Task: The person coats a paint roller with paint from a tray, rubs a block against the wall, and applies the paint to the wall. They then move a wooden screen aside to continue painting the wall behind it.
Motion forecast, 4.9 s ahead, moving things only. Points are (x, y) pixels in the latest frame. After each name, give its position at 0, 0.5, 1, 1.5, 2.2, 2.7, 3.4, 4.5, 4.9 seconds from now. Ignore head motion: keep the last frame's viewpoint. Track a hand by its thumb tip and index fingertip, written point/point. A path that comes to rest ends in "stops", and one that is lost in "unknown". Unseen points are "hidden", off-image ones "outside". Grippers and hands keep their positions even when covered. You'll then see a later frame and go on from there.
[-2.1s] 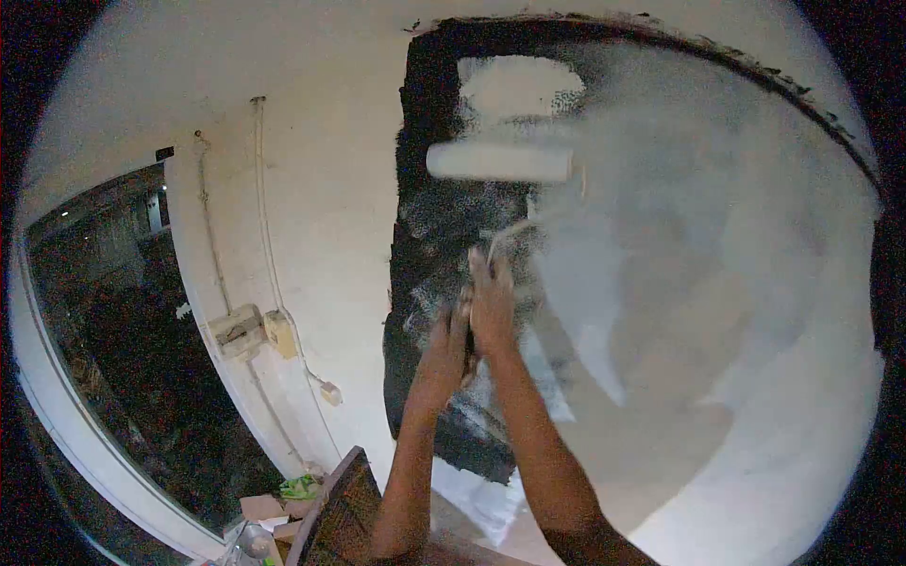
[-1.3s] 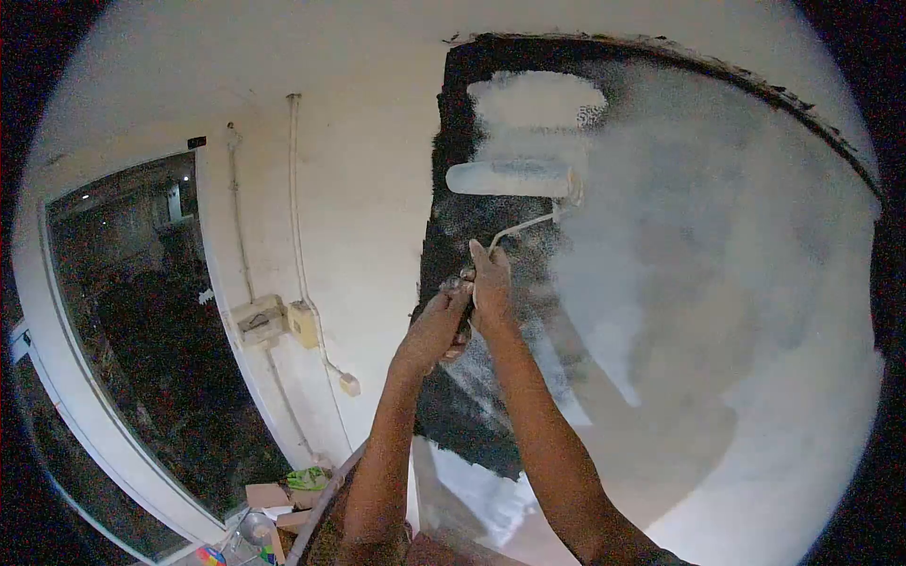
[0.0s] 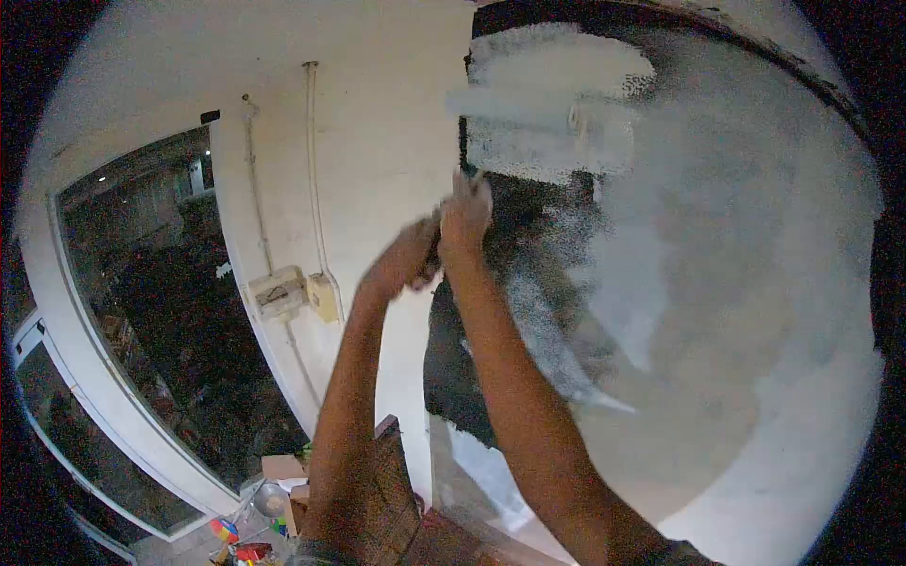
paint roller: (515, 109) (499, 91) (497, 95) (497, 217) (672, 148) (667, 89) (635, 117) (605, 4) (576, 66)
left hand: (438, 222)/(437, 249) (423, 182)/(418, 217) (395, 180)/(390, 207) (429, 340)/(429, 342) (635, 342)/(620, 310) (644, 257)/(630, 259) (611, 276)/(591, 282) (567, 89)/(564, 130) (545, 208)/(537, 225)
right hand: (460, 177)/(459, 183) (433, 165)/(449, 155) (418, 142)/(430, 146) (445, 300)/(447, 308) (646, 258)/(641, 265) (629, 181)/(622, 183) (576, 217)/(579, 202) (547, 108)/(555, 78) (531, 176)/(540, 168)

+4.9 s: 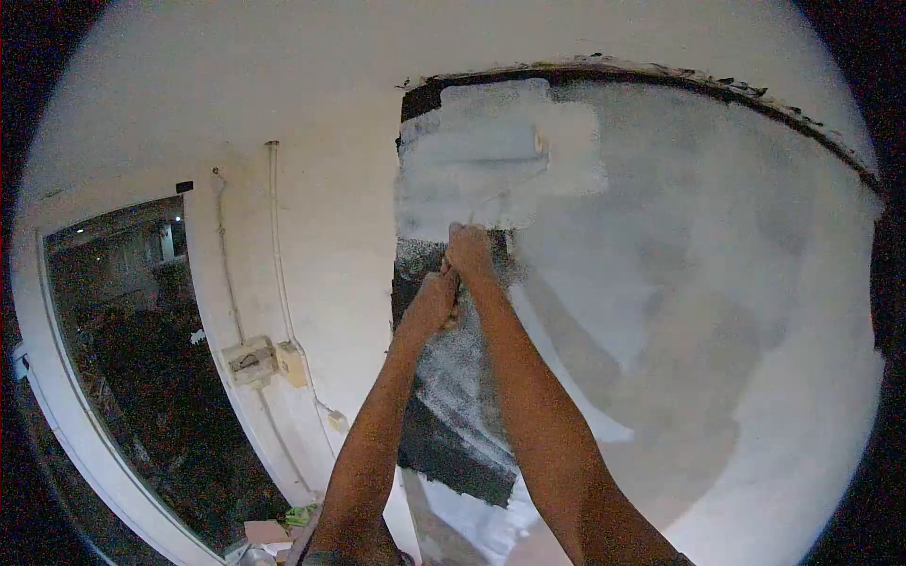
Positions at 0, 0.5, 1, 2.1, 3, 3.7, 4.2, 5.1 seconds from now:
paint roller: (476, 143) (442, 115) (438, 104) (424, 108) (419, 116) (479, 212) (522, 88) (533, 128)
left hand: (455, 266)/(455, 281) (415, 229)/(416, 254) (395, 202)/(382, 229) (379, 186)/(365, 216) (395, 201)/(379, 231) (485, 349)/(488, 367) (529, 187)/(532, 230) (537, 254)/(533, 289)
right hand: (448, 241)/(455, 234) (408, 204)/(417, 201) (404, 160)/(397, 172) (398, 150)/(390, 160) (407, 165)/(401, 175) (492, 295)/(485, 312) (536, 155)/(532, 163) (538, 203)/(532, 219)

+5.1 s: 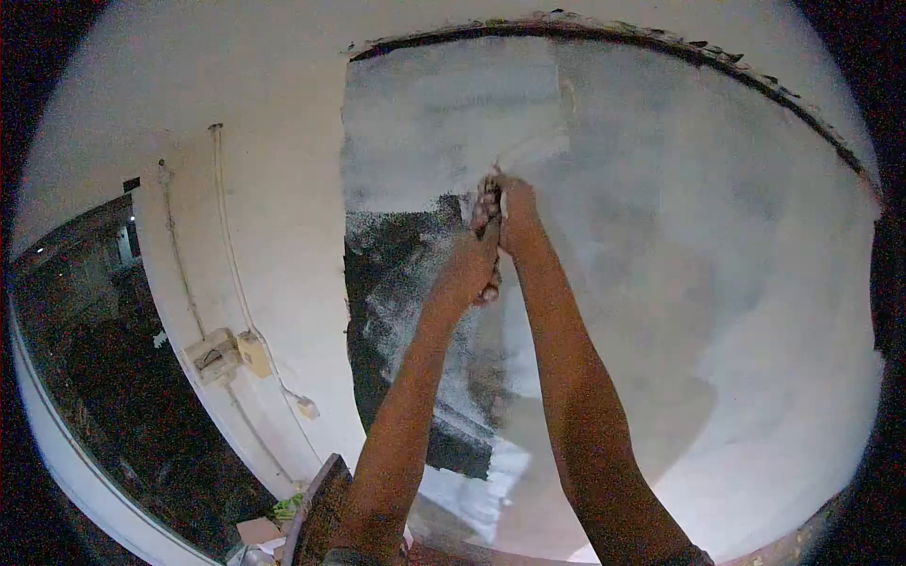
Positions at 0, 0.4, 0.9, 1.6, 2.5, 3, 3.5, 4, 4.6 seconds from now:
paint roller: (488, 85) (473, 42) (455, 252) (455, 285) (422, 233) (428, 285) (417, 297) (407, 242) (402, 204)
left hand: (496, 219)/(493, 256) (458, 154)/(454, 200) (425, 387)/(424, 407) (457, 425)/(448, 421) (431, 364)/(442, 383) (442, 410)/(437, 407) (424, 414)/(421, 412) (388, 368)/(388, 361) (376, 355)/(373, 335)
right hand: (494, 165)/(489, 182) (463, 105)/(458, 128) (439, 339)/(434, 357) (453, 374)/(448, 376) (435, 312)/(432, 332) (430, 360)/(430, 376) (422, 373)/(421, 391) (395, 311)/(388, 323) (387, 288)/(378, 299)

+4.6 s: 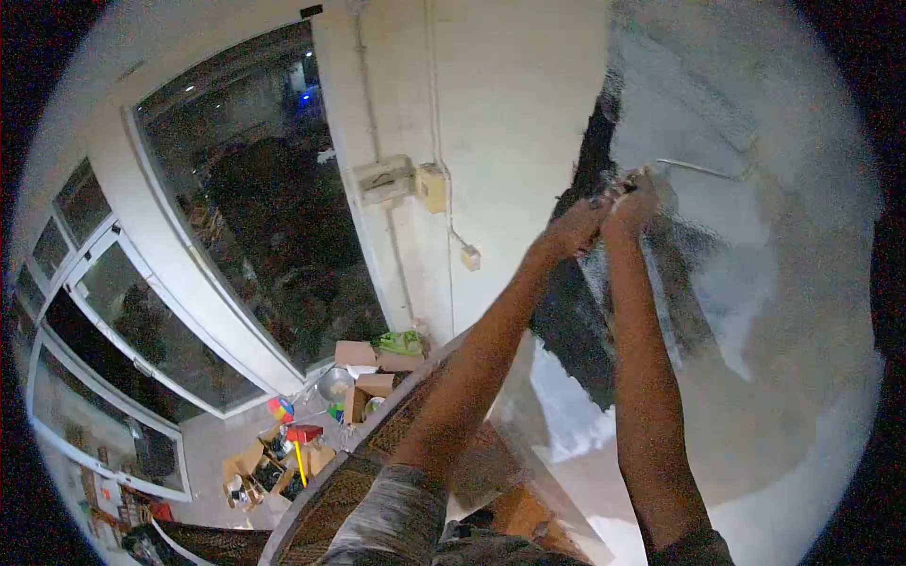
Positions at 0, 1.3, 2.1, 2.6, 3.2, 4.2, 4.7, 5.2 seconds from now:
paint roller: (694, 91) (651, 132) (658, 134) (649, 154) (645, 146) (646, 72) (619, 101) (614, 130)
left hand: (606, 243)/(607, 217) (599, 278)/(595, 243) (583, 266)/(596, 237) (594, 283)/(597, 289) (597, 264)/(583, 291) (628, 204)/(634, 216) (625, 231)/(635, 229) (647, 261)/(655, 261)
right hand: (646, 173)/(632, 181) (618, 213)/(606, 228) (626, 204)/(611, 224) (615, 238)/(607, 255) (622, 217)/(601, 240) (639, 153)/(630, 171) (615, 206)/(621, 184) (628, 226)/(630, 199)

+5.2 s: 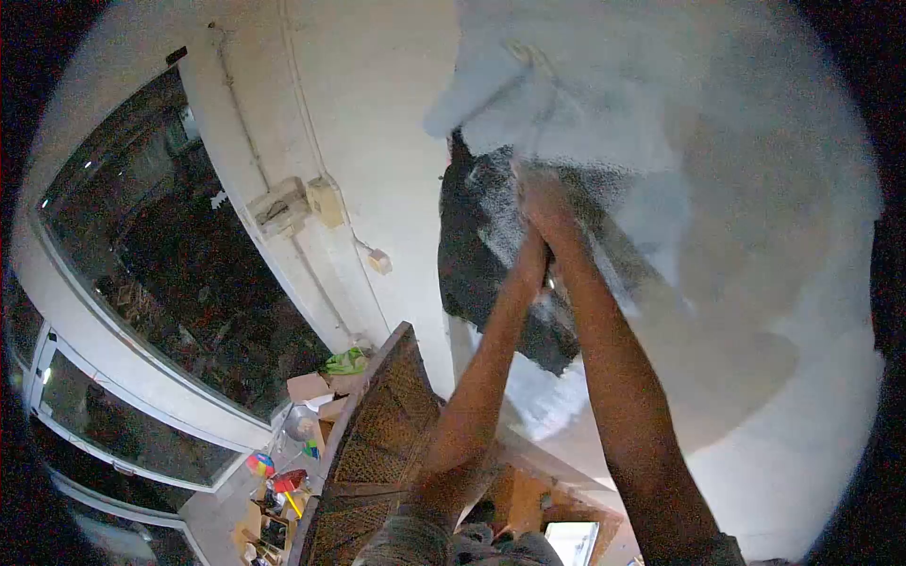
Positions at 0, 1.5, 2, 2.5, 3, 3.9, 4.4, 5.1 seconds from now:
paint roller: (474, 89) (560, 274) (580, 264) (539, 264) (596, 247) (578, 181) (575, 167) (582, 160)
left hand: (544, 220)/(557, 217) (514, 433)/(523, 444) (551, 432)/(550, 434) (516, 408)/(520, 422) (558, 376)/(565, 402) (529, 317)/(527, 357) (557, 328)/(551, 353) (542, 320)/(535, 341)
right hand: (518, 187)/(512, 158) (523, 374)/(512, 384) (554, 373)/(546, 387) (516, 363)/(504, 376) (566, 332)/(550, 343) (541, 274)/(532, 286) (558, 272)/(548, 281) (551, 264)/(542, 273)

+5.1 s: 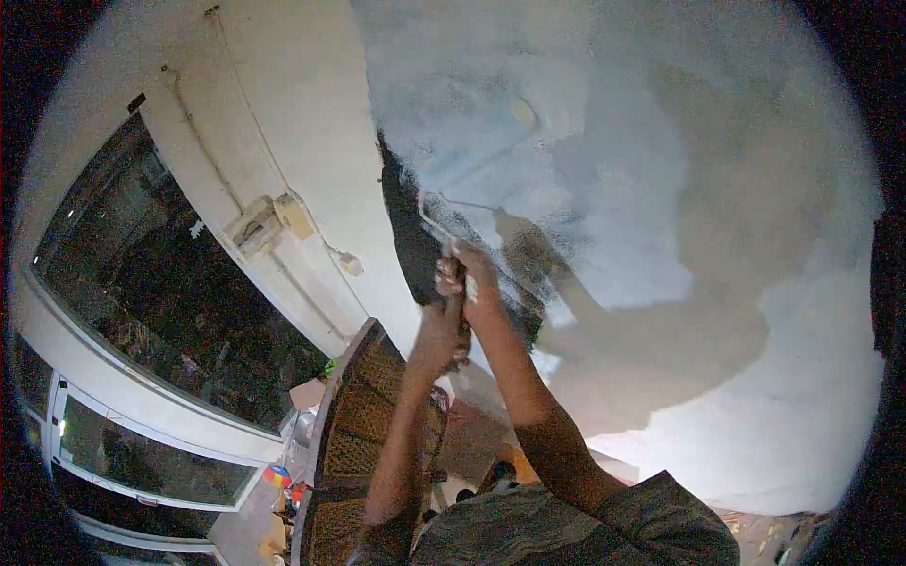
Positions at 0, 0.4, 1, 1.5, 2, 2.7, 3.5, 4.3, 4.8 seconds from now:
paint roller: (477, 144) (491, 165) (473, 147) (443, 12) (480, 188) (496, 115) (499, 243) (520, 199) (523, 209)
left hand: (460, 298)/(462, 318) (478, 320)/(471, 309) (456, 292)/(443, 258) (417, 197)/(409, 187) (426, 293)/(424, 282) (468, 264)/(466, 265) (446, 350)/(442, 354) (454, 315)/(450, 319) (473, 329)/(468, 333)
right hand: (459, 246)/(452, 256) (470, 256)/(465, 268) (448, 224)/(441, 244) (401, 116)/(394, 130) (435, 250)/(429, 264) (454, 222)/(460, 202) (440, 316)/(448, 305) (450, 273)/(453, 276) (469, 285)/(469, 281)

